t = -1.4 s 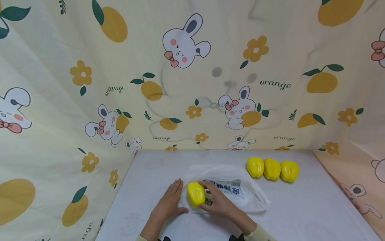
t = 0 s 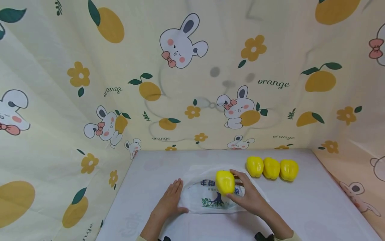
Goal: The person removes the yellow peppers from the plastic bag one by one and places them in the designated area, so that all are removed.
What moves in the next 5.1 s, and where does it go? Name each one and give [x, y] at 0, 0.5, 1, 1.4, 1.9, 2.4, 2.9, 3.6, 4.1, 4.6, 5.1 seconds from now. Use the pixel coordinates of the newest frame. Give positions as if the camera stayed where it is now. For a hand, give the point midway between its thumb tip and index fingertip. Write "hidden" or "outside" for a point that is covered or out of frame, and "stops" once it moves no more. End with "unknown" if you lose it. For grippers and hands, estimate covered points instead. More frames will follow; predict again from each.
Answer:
yellow bell pepper: [225, 183] [239, 178] [255, 174] [269, 171] [286, 168] [299, 167] [307, 166] [311, 169] [309, 171] [308, 170] hidden
right hand: [230, 182] [245, 178] [261, 175] [275, 173] [292, 169] [304, 167] [313, 166] [318, 168] [317, 169] [314, 168] unknown

